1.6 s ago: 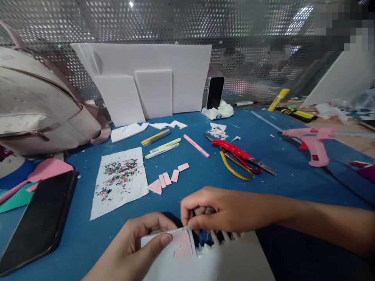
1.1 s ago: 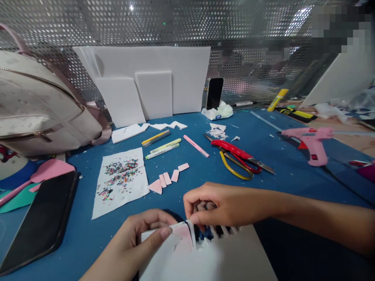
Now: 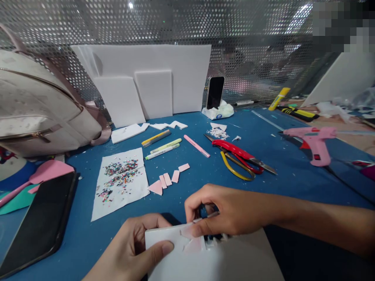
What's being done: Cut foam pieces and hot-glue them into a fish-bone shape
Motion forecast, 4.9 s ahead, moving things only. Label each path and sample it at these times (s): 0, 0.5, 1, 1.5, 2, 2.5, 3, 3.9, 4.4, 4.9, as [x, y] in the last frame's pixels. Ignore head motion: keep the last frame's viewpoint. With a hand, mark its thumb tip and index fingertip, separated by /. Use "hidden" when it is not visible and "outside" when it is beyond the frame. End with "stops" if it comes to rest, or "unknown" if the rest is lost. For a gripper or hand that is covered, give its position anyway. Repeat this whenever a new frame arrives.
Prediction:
white foam sheet with cut-outs: [212, 261] [212, 259] [212, 261] [211, 259] [218, 262] [199, 255] [197, 255] [189, 246] stops
pink fish-tail foam piece: [193, 240] [191, 236] [190, 238] [189, 236] [189, 239] [186, 223] [184, 222] [182, 217] stops
left hand: [179, 243]/[173, 249] [177, 236]/[174, 243] [179, 242]/[173, 248] [176, 234]/[175, 241] [177, 236]/[177, 237] [174, 227]/[173, 222] [171, 226]/[172, 218] [171, 220]/[171, 218] stops
right hand: [187, 243]/[197, 235] [193, 251]/[195, 237] [201, 269]/[197, 236] [204, 266]/[197, 235] [205, 258]/[203, 239] [197, 234]/[208, 227] [189, 247]/[201, 218] [189, 226]/[182, 207] [184, 228]/[185, 213] [183, 225]/[183, 206]

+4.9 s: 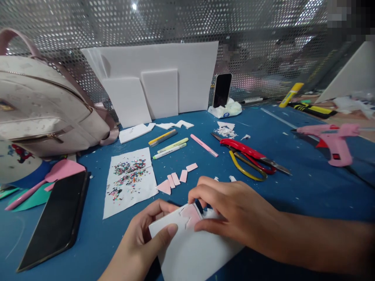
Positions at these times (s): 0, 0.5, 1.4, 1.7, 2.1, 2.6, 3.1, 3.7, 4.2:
white foam sheet with cut-outs: [200, 247] [199, 247] [202, 253] [204, 259] [204, 260] [205, 260] [209, 249] [210, 248] [215, 249]
pink fish-tail foam piece: [190, 216] [190, 217] [191, 223] [192, 229] [193, 229] [192, 229] [196, 215] [193, 212] [192, 214]
left hand: [181, 220]/[180, 219] [182, 219]/[181, 219] [189, 224]/[186, 225] [189, 231]/[185, 229] [190, 228]/[186, 230] [189, 227]/[186, 228] [185, 221]/[184, 215] [187, 213]/[191, 213] [184, 215]/[179, 226]
right hand: [194, 225]/[193, 206] [192, 223]/[196, 212] [194, 221]/[198, 218] [191, 231]/[200, 226] [190, 231]/[199, 225] [190, 233]/[198, 227] [195, 220]/[200, 213] [196, 220]/[194, 215] [193, 216]/[194, 211]

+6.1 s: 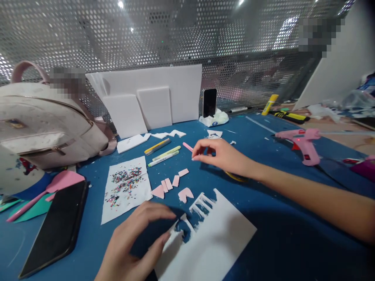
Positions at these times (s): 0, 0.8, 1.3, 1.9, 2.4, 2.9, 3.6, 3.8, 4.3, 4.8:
white foam sheet with cut-outs: [206, 240] [206, 240] [206, 240] [223, 157] [179, 114] [178, 115] [176, 119] stops
pink fish-tail foam piece: [186, 194] [186, 194] [186, 194] [186, 194] [186, 194] [186, 194] [186, 194] [186, 198] [192, 214] [204, 185]
right hand: [193, 158]/[194, 160] [221, 145]/[215, 147] [242, 238]/[204, 193] [248, 170]/[230, 131] [192, 115]/[189, 106] unknown

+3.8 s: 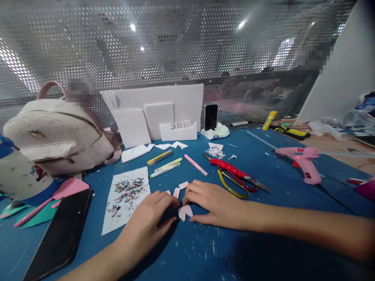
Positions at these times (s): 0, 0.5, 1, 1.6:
pink fish-tail foam piece: [185, 212] [191, 229] [203, 200] hidden
left hand: [172, 215]/[179, 210] [179, 228]/[184, 227] [181, 225]/[189, 228] [205, 204]/[207, 211]
right hand: [191, 222]/[188, 208] [193, 228]/[184, 216] [222, 180]/[220, 175] [236, 166]/[238, 164]

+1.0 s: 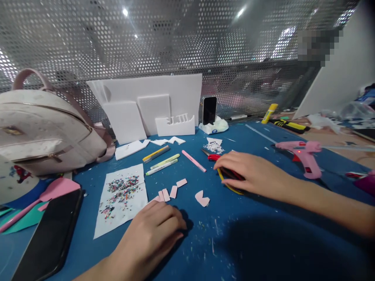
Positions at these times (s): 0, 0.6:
red utility knife: [218, 158] [235, 158]
left hand: [179, 227]/[187, 230] [204, 204]/[206, 211]
right hand: [222, 177]/[219, 172] [236, 162]/[238, 160]

